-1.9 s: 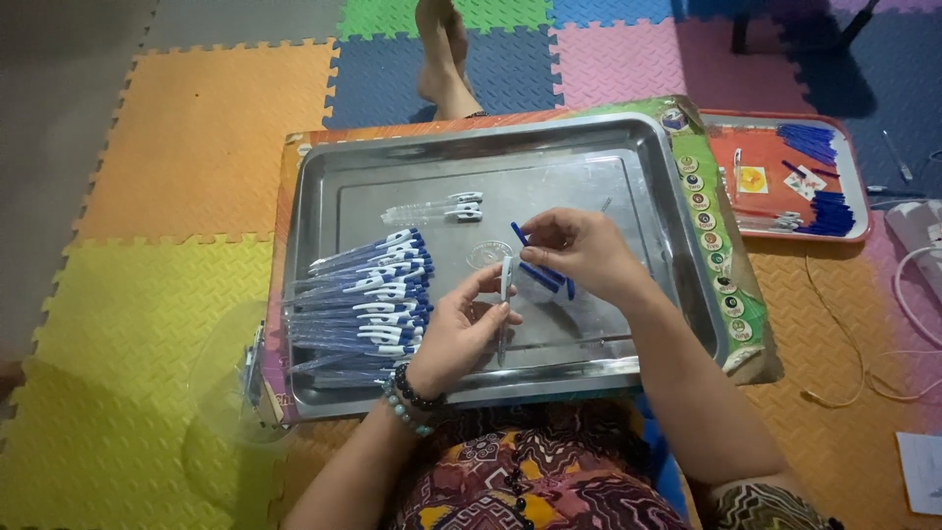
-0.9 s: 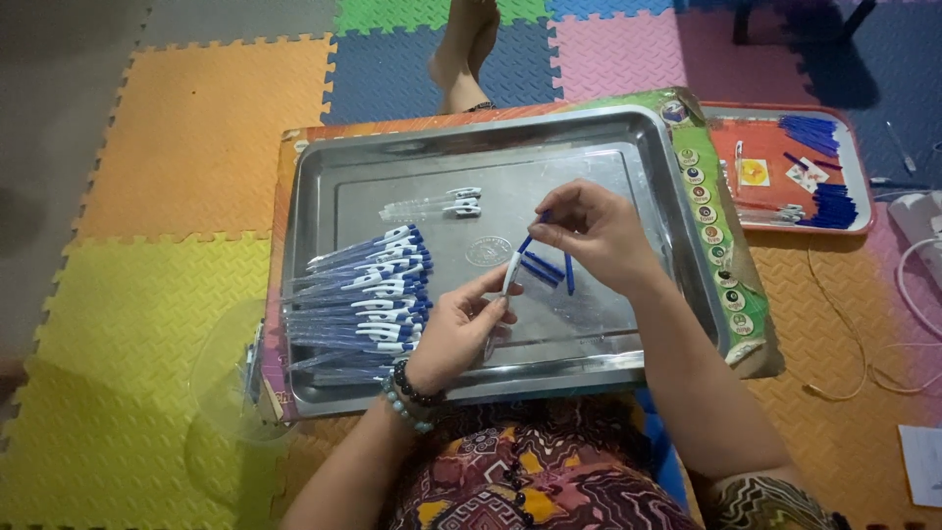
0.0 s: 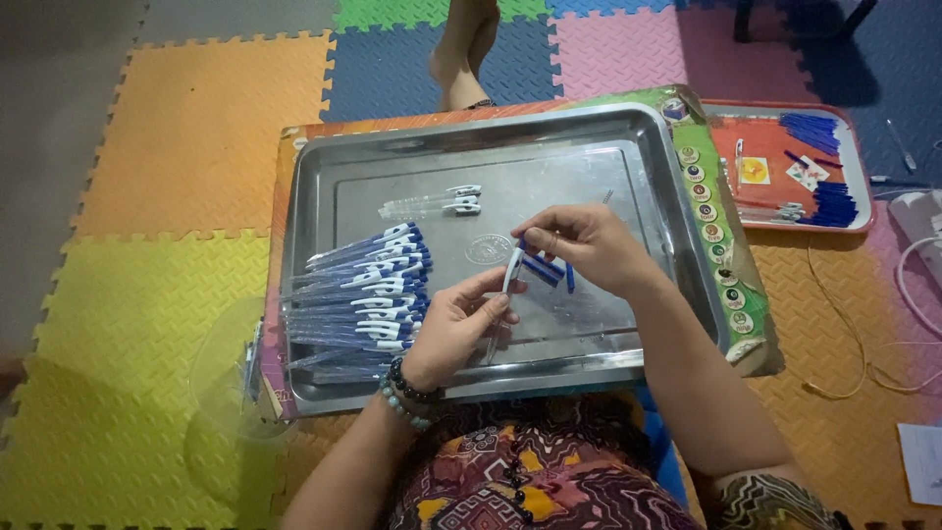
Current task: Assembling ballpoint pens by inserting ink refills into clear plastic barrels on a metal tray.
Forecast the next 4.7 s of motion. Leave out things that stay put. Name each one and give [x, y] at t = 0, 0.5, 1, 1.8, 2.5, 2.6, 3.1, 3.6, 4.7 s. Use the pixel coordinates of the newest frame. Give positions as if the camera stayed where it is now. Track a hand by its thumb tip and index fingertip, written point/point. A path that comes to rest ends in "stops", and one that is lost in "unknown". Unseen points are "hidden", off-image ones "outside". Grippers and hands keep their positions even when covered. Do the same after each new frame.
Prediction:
clear pen barrel with white clip: [503, 294] [503, 295] [506, 299] [504, 296] [494, 294] [487, 292] [489, 291] [445, 279] hidden
blue pen plunger: [524, 241] [519, 250] [519, 252] [519, 244] [520, 239] [511, 235] [501, 239] [472, 234] hidden
left hand: [504, 300]/[511, 267] [504, 301]/[513, 269] [503, 301]/[514, 274] [503, 302]/[514, 275] [496, 294]/[505, 263] [490, 294]/[497, 260] [490, 290]/[497, 259] [455, 276]/[459, 250] [415, 251]/[423, 231]
right hand: [529, 231]/[521, 235] [524, 242]/[520, 248] [522, 245]/[525, 256] [524, 231]/[521, 240] [538, 215]/[528, 223] [545, 207]/[532, 208] [511, 240]/[507, 241] [546, 227]/[535, 209] [607, 248]/[604, 240]

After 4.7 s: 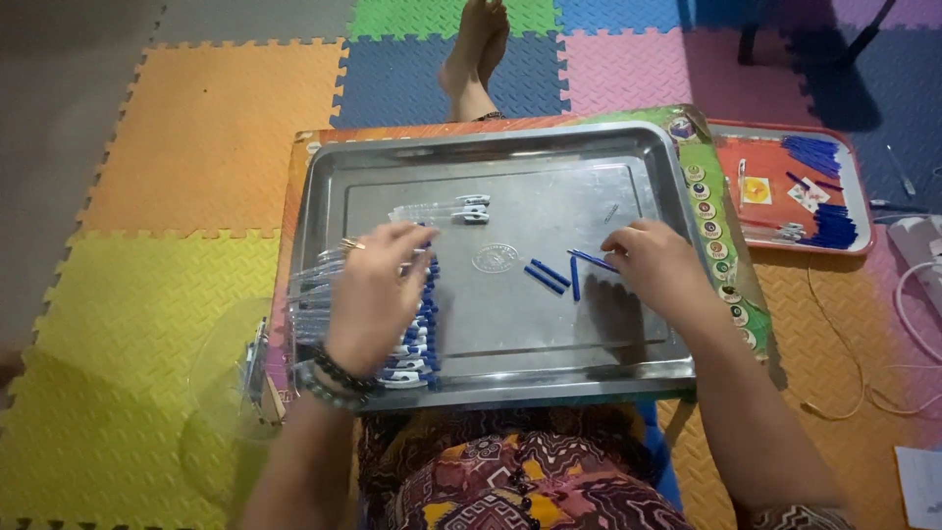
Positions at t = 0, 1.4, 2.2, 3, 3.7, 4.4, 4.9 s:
clear pen barrel with white clip: [445, 219] [515, 273] [511, 278] stops
thin blue ink refill: [596, 261] [596, 261] [603, 261] [563, 218] hidden hidden hidden
blue pen plunger: [574, 278] [574, 278] [574, 278] [574, 278] [574, 278] [554, 214] [545, 239]
left hand: [425, 253]/[434, 233] [523, 281]/[519, 247] [518, 282]/[512, 248] [518, 293]/[516, 263] stops
right hand: [613, 258]/[610, 250] [546, 215]/[548, 208] [604, 261]/[612, 252] [572, 215]/[564, 207] [552, 218]/[543, 198] [558, 218]/[554, 216] [543, 241]/[539, 235]

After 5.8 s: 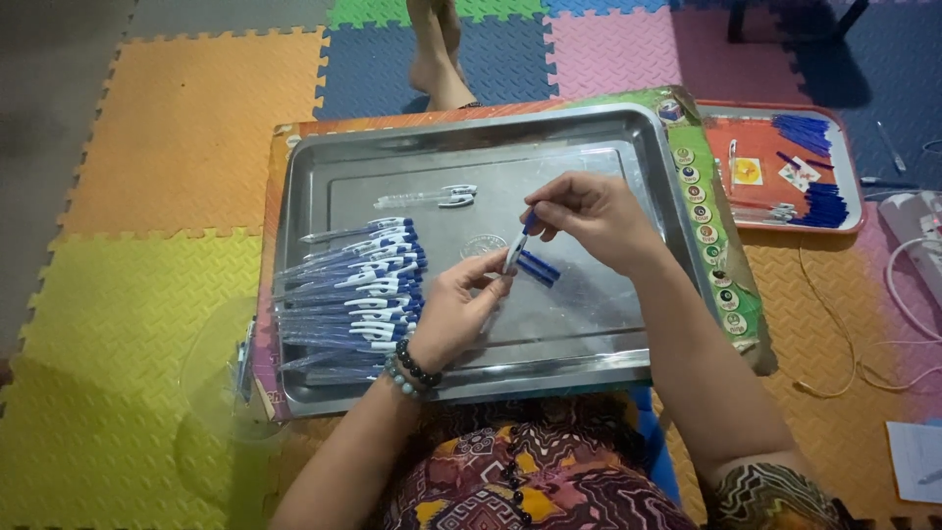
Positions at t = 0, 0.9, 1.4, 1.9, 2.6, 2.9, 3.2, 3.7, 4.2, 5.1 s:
clear pen barrel with white clip: [505, 275] [501, 280] [504, 282] [498, 275] [352, 224] hidden hidden hidden hidden hidden
blue pen plunger: [530, 222] [523, 235] [525, 234] [523, 229] [380, 215] hidden hidden hidden hidden hidden
clear pen barrel with white clip: [425, 202] [425, 202] [425, 202] [425, 202] [425, 202] [425, 202] [436, 204] [493, 194] [513, 240] [503, 241]
small metal spring: [601, 199] [601, 199] [601, 199] [601, 199] [601, 199] [594, 191] [586, 181] [572, 164] [530, 196] hidden
left hand: [506, 281]/[510, 248] [507, 281]/[512, 257] [509, 284]/[513, 263] [500, 281]/[502, 249] [324, 235]/[355, 219] [375, 204]/[394, 197] [421, 202]/[436, 203] [486, 220]/[490, 197] [510, 264]/[512, 241] [505, 264]/[505, 239]
right hand: [537, 208]/[531, 203] [533, 228]/[527, 227] [531, 225]/[526, 227] [539, 215]/[531, 211] [617, 200]/[614, 194] [612, 210]/[607, 202] [608, 214]/[606, 207] [570, 179]/[574, 161] [539, 192]/[545, 183] [593, 225]/[592, 219]

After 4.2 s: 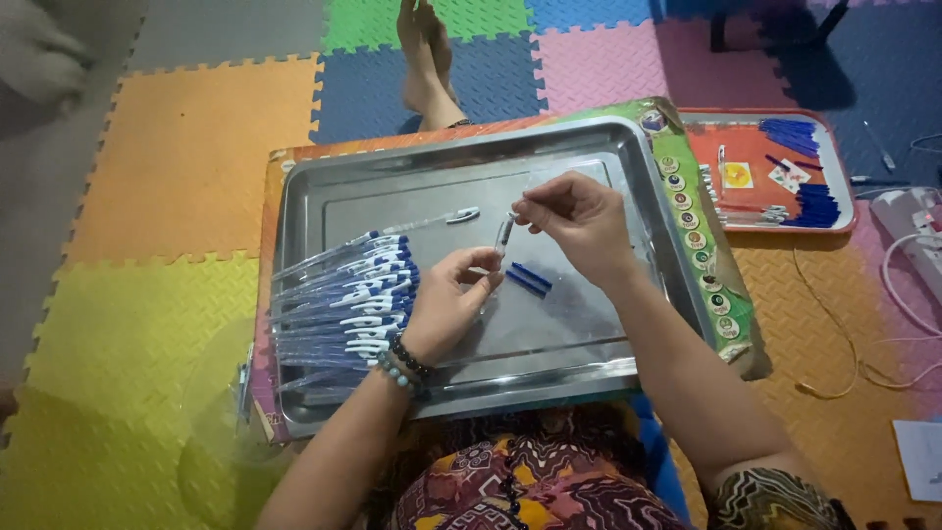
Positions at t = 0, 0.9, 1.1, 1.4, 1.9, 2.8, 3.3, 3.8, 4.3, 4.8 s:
clear pen barrel with white clip: [496, 256] [487, 258] [484, 259] [480, 261] [484, 273] [493, 278] [494, 277] [476, 267] [477, 278] [485, 285]
thin blue ink refill: [581, 234] [580, 233] [580, 239] [576, 234] [560, 180] [533, 193] [527, 201] hidden hidden hidden
blue pen plunger: [533, 275] [533, 275] [533, 275] [533, 275] [533, 275] [533, 275] [533, 275] [533, 275] [531, 273] [518, 231]
left hand: [500, 278]/[501, 254] [494, 278]/[494, 253] [494, 279]/[484, 242] [489, 273]/[487, 244] [491, 280]/[493, 246] [497, 287]/[501, 248] [499, 286]/[504, 247] [488, 272]/[488, 238] [488, 284]/[481, 236] [493, 294]/[491, 235]
right hand: [524, 206]/[529, 197] [582, 236]/[580, 229] [584, 242]/[588, 239] [562, 223]/[559, 210] [544, 201]/[543, 192] [517, 234]/[529, 165] [520, 231]/[535, 159] [527, 245]/[526, 240] [535, 270]/[535, 264] [512, 234]/[513, 229]

